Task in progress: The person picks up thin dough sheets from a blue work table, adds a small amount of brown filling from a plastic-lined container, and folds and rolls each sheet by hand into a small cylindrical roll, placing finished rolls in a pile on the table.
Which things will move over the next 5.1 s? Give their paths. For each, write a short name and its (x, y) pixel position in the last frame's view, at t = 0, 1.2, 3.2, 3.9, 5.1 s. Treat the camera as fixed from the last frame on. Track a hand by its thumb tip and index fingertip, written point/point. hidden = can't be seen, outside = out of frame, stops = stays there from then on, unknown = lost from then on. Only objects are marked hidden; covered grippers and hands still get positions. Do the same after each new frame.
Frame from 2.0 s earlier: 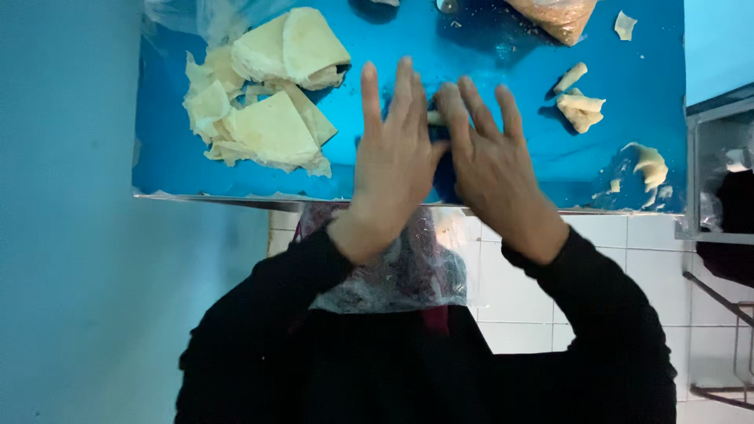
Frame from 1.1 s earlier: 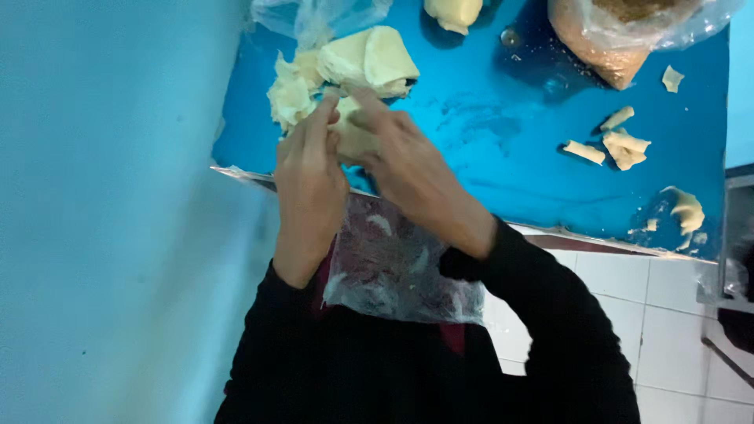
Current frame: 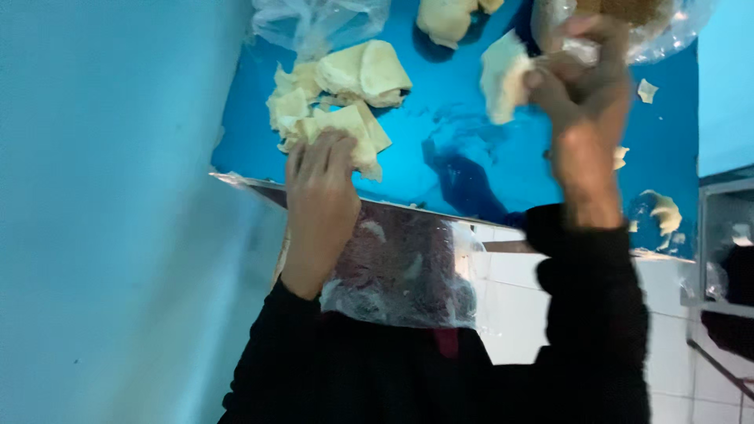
thin dough wrapper: (504, 77) (480, 193) (471, 184) stops
left hand: (349, 159)/(352, 137) (449, 232)/(458, 203) (441, 202)/(440, 181) (440, 192)/(438, 186) (458, 202)/(474, 189)
right hand: (518, 93)/(541, 54) (693, 267)/(663, 229) unknown

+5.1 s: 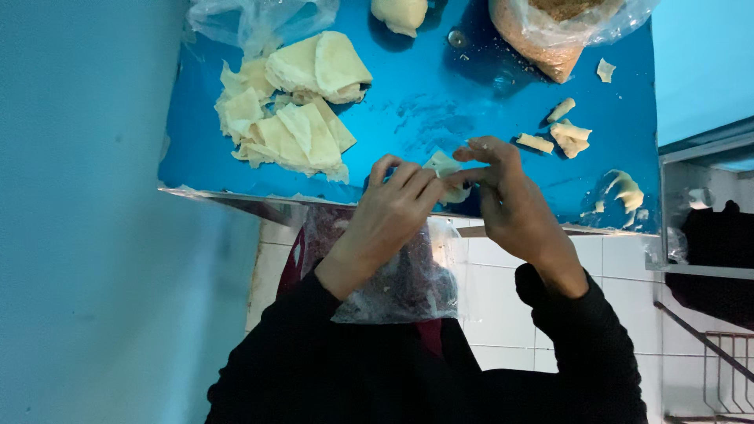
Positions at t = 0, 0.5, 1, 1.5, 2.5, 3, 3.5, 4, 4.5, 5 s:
thin dough wrapper: (445, 177) (445, 175) (444, 174) (447, 170) (447, 171) (437, 157) (533, 130) stops
thin dough wrapper: hidden hidden hidden hidden hidden hidden (317, 136) (465, 77) (437, 157) (434, 162)
left hand: (429, 195)/(443, 180) (429, 194)/(436, 189) (429, 181)/(435, 181) (429, 180)/(433, 180) (422, 186)/(428, 176) (411, 177)/(391, 121) (298, 162)/(292, 116) (312, 159)/(305, 119) (416, 180)/(448, 152) (422, 210)/(427, 182)
right hand: (478, 192)/(474, 143) (459, 190)/(462, 158) (450, 181)/(450, 120) (459, 187)/(459, 146) (463, 183)/(463, 147) (458, 166)/(463, 114) (331, 169)/(339, 113) (472, 120)/(481, 83) (475, 169)/(484, 124) (484, 175)/(448, 140)

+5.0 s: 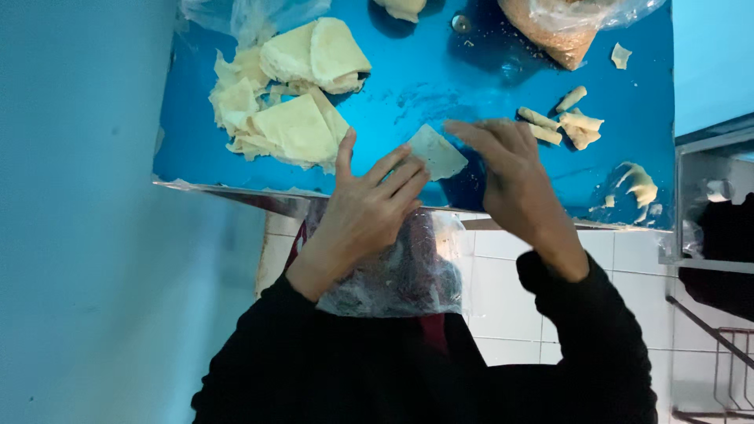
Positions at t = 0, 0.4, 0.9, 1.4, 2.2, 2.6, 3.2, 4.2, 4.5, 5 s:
thin dough wrapper: (435, 153) (433, 154) (428, 154) (428, 154) (432, 156) (436, 156) (426, 152) (430, 143) (432, 139) (427, 118)
left hand: (421, 203)/(427, 174) (416, 206)/(421, 177) (410, 206)/(418, 178) (398, 169)/(385, 151) (399, 165)/(392, 160) (407, 180)/(414, 161) (411, 158)/(417, 154) (406, 160)/(412, 149) (405, 160)/(405, 146) (411, 127)/(391, 61)
right hand: (486, 167)/(448, 130) (468, 129)/(452, 109) unknown

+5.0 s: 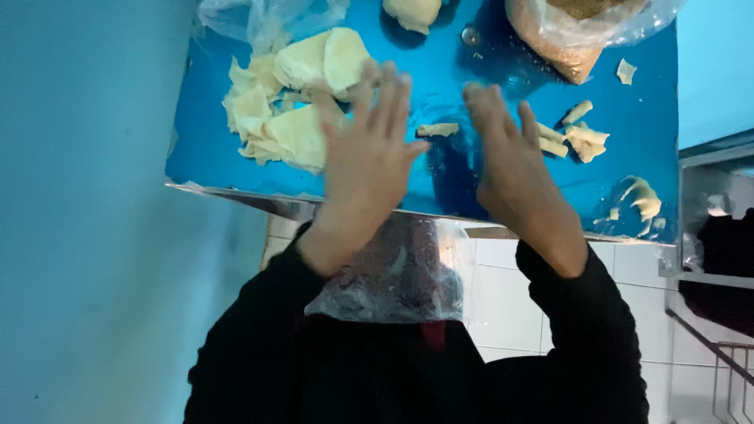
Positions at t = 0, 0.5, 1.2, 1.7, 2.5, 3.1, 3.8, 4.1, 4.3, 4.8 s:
thin dough wrapper: (438, 130) (469, 143) (444, 164) (450, 157) (445, 163) (443, 164) (440, 168) (446, 171) (444, 164) (440, 168)
left hand: (422, 137)/(404, 73) (368, 149)/(366, 116) (430, 164)/(432, 160) (431, 162)/(435, 156) (425, 171)/(430, 168) (430, 183)/(434, 170) (425, 177)/(433, 174) (426, 173)/(433, 165) (424, 182)/(426, 172) (435, 155)/(429, 154)
right hand: (481, 162)/(462, 97) (466, 140)/(489, 86) (454, 169)/(456, 124) (460, 145)/(473, 90) (478, 161)/(486, 118) (458, 184)/(490, 133) (451, 177)/(472, 124) (458, 178)/(467, 128) (453, 187)/(464, 148) (454, 167)/(458, 112)

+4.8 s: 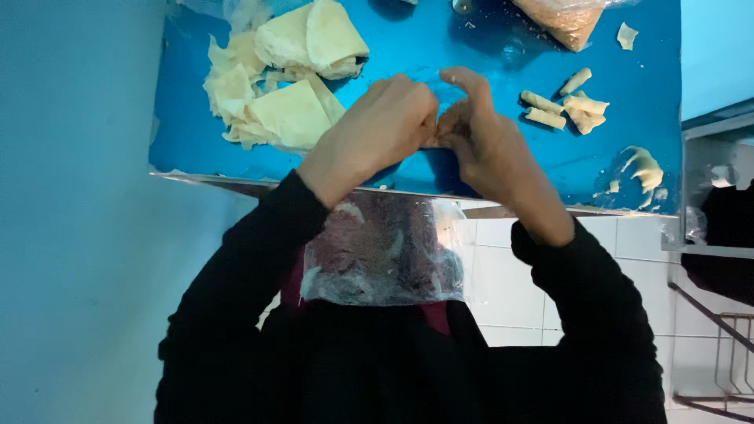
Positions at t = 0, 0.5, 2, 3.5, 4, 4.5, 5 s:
thin dough wrapper: (434, 141) (437, 139) (561, 80) stops
thin dough wrapper: hidden hidden hidden (433, 132) (446, 145) (446, 145) (434, 137)
left hand: (428, 129)/(422, 128) (417, 142)/(422, 132) (401, 130)/(371, 61) (373, 158)/(379, 125) (414, 194)/(418, 161) (416, 196)/(424, 159) (412, 196)/(418, 156)
right hand: (447, 140)/(450, 81) (454, 135)/(449, 90) (464, 147)/(449, 71) (473, 153)/(463, 128) (672, 246)/(651, 200) (617, 206)/(583, 177) (472, 120)/(456, 103)

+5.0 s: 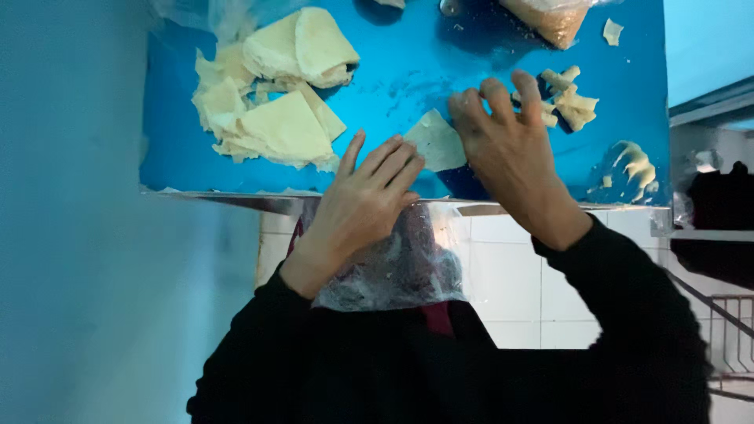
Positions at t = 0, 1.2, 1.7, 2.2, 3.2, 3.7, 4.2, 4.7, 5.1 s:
left hand: (414, 202)/(419, 162) (413, 195)/(419, 159) (413, 188)/(417, 152) (406, 168)/(397, 135) (405, 146)/(396, 145) (408, 159)/(418, 141) (414, 168)/(430, 147) (419, 141)/(428, 138) (420, 158)/(424, 147)
right hand: (471, 123)/(454, 107) (466, 134)/(444, 109) outside outside (464, 148)/(461, 117) (471, 149)/(476, 100) (457, 146)/(465, 110) (449, 155)/(450, 103) (451, 145)/(453, 93)

